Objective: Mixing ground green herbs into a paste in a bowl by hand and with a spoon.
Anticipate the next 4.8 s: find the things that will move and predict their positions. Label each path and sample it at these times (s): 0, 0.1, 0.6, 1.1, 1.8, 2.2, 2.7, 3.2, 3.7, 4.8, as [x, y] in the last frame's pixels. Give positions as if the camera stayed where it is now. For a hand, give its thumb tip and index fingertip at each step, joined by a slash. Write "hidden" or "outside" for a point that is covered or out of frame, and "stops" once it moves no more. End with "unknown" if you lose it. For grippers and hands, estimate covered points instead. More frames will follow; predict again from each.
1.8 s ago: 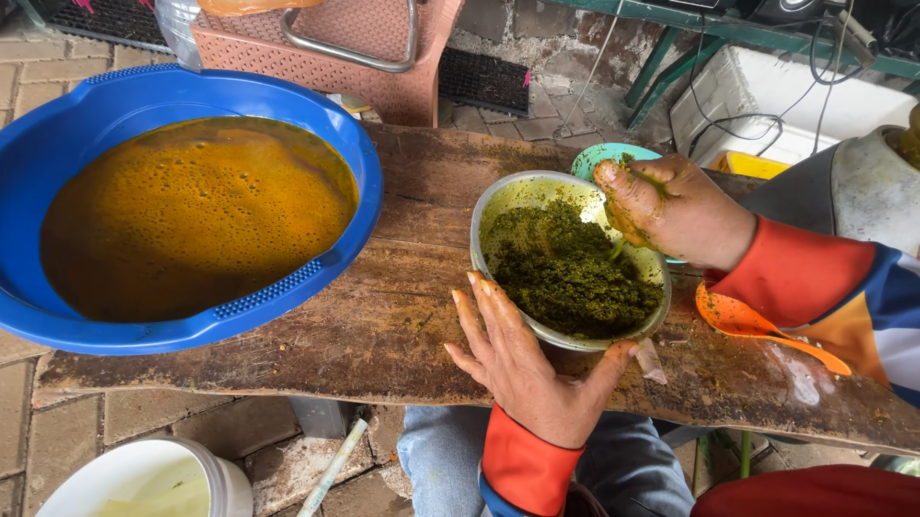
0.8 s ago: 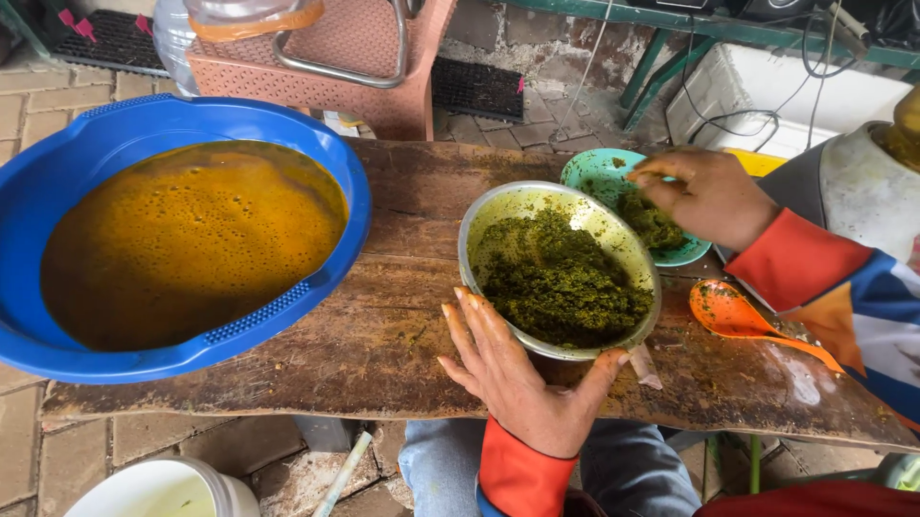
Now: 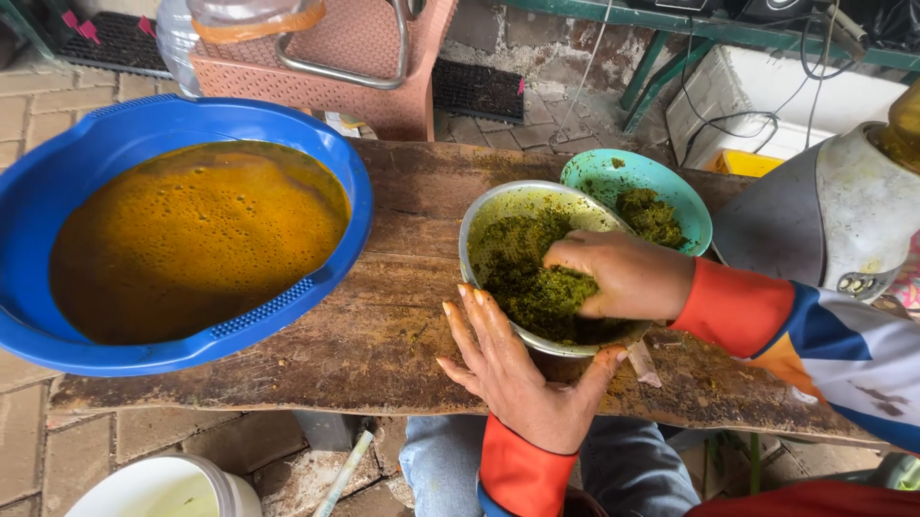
green herb paste: [566, 286] [565, 255] [553, 276] [559, 286] [596, 231] [589, 217] [588, 218] [573, 248] [556, 231] [585, 229]
right hand: [584, 312]/[545, 263] [580, 289]/[546, 238] [555, 308]/[525, 278] [561, 309]/[531, 277] [580, 225]/[561, 216] [556, 209]/[570, 232] [554, 208]/[566, 226] [535, 236]/[565, 254] [555, 220]/[529, 188] [556, 209]/[562, 238]

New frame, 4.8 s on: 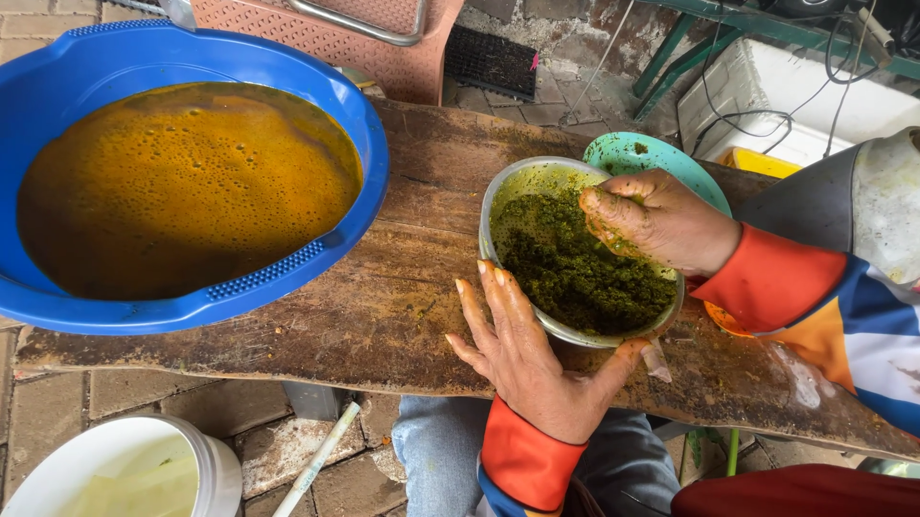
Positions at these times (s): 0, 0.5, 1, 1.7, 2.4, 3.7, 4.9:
green herb paste: [618, 223] [632, 212] [656, 203] [670, 193] [599, 279] [610, 274] [591, 249]
left hand: [641, 346]/[505, 272] [638, 343]/[504, 273] [640, 354]/[503, 281] [646, 351]/[509, 274] [646, 346]/[524, 269] [650, 348]/[540, 280] [646, 344]/[553, 287]
right hand: [591, 199]/[591, 229] [606, 185]/[611, 221] [633, 173]/[613, 190] [656, 199]/[638, 166] [622, 326]/[585, 250] [639, 329]/[627, 268] [601, 260]/[580, 215]

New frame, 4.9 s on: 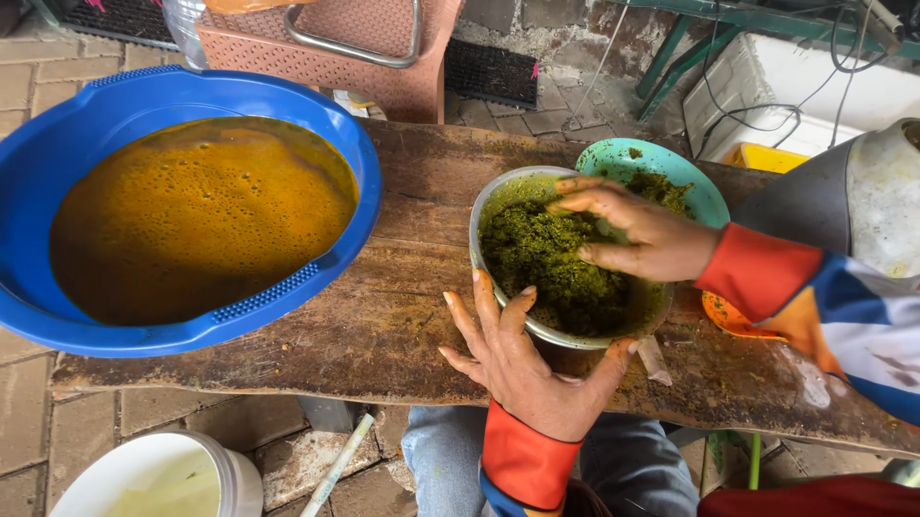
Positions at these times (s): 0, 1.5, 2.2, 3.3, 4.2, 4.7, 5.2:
round metal strainer bowl: [569, 257] [561, 257] [557, 257] [557, 255] [557, 253] stops
green herb paste: [572, 253] [587, 222] [586, 213] [591, 222] [599, 205] [600, 208] [616, 186]
right hand: [583, 263]/[560, 220] [569, 214]/[564, 215] [566, 197]/[565, 205] [595, 179]/[563, 186] [585, 200]/[571, 203] [586, 171]/[607, 217] [621, 168]/[614, 175]

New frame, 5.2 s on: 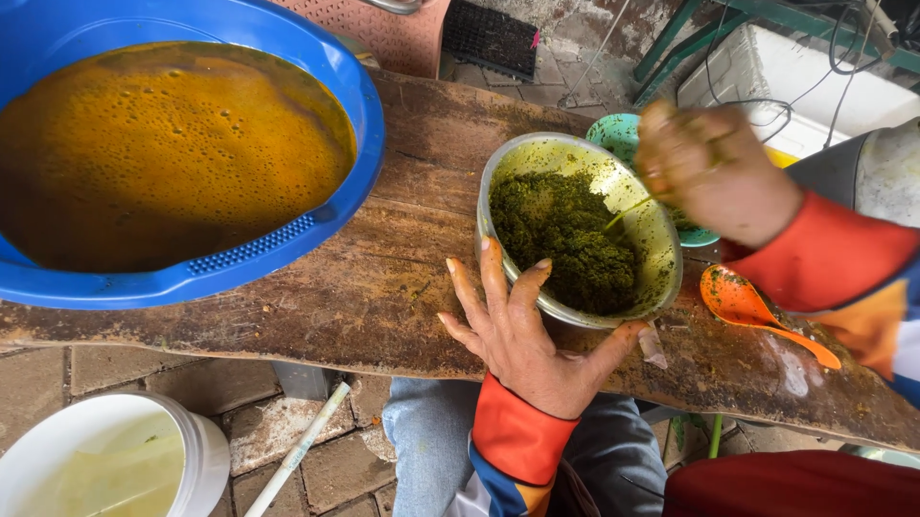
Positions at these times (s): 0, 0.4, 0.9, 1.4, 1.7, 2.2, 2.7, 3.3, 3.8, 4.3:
round metal strainer bowl: [579, 230] [592, 237] [621, 244] [628, 263] [605, 259] [592, 197] [604, 282] [605, 287] [617, 283] [631, 275]
green herb paste: [673, 165] [700, 165] [674, 273] [674, 273] [674, 273] [674, 273] [674, 273] [644, 319] [695, 298] [671, 296]
left hand: [640, 324]/[543, 262] [644, 335]/[548, 270] [648, 346]/[546, 279] [620, 342]/[545, 289] [586, 329]/[515, 272] [514, 368]/[454, 298] [504, 260]/[459, 217] [505, 262]/[521, 230] [515, 266]/[523, 207] [523, 261]/[535, 203]
right hand: [661, 149]/[649, 156] [688, 134]/[673, 133] [722, 223]/[727, 203] [713, 261]/[728, 254] [695, 272]/[710, 259] [742, 239]/[760, 226] [743, 301]/[741, 279] [545, 280]/[539, 265] [690, 351]/[649, 244] [688, 346]/[633, 245]

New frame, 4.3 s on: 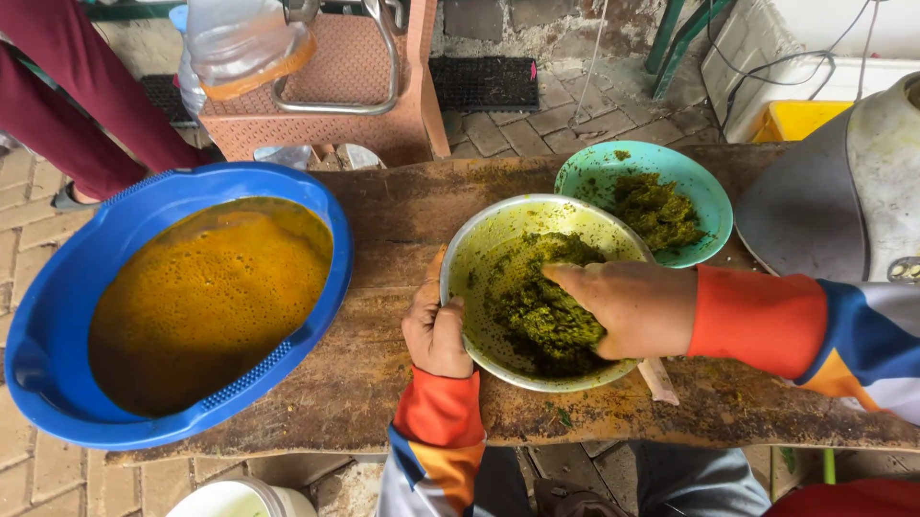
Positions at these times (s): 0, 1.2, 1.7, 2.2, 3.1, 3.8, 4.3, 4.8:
round metal strainer bowl: [548, 293] [558, 298] [574, 296] [576, 295] [571, 292] stops
green herb paste: [555, 310] [515, 324] [540, 311] [550, 299] [596, 256] [592, 250] [585, 261] [579, 232]
left hand: [451, 304]/[451, 255] [459, 304]/[459, 257] [473, 302]/[474, 260] [476, 298]/[469, 253] stops
right hand: [610, 344]/[555, 264] [537, 356]/[485, 320] [567, 343]/[497, 310] [586, 333]/[521, 295] [582, 249]/[555, 222] [569, 251]/[561, 239] [572, 218]/[561, 244] [553, 233]/[564, 229]

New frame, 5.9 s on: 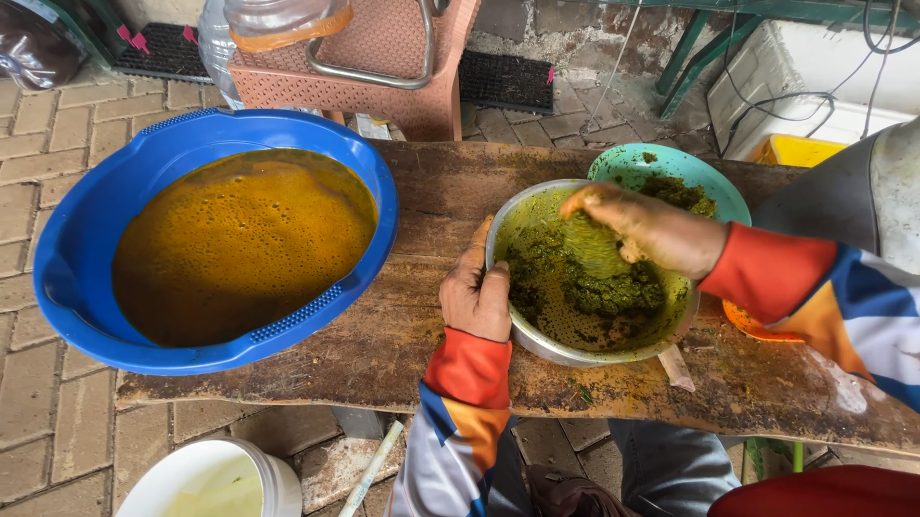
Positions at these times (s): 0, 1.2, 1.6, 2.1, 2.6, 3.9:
green herb paste: [597, 244] [639, 222] [641, 213] [673, 187] [693, 182] [592, 276]
right hand: [586, 218]/[567, 225] [613, 189]/[611, 220] [611, 191]/[619, 231] [652, 192]/[645, 186] [680, 166]/[675, 164] [619, 330]/[610, 325]

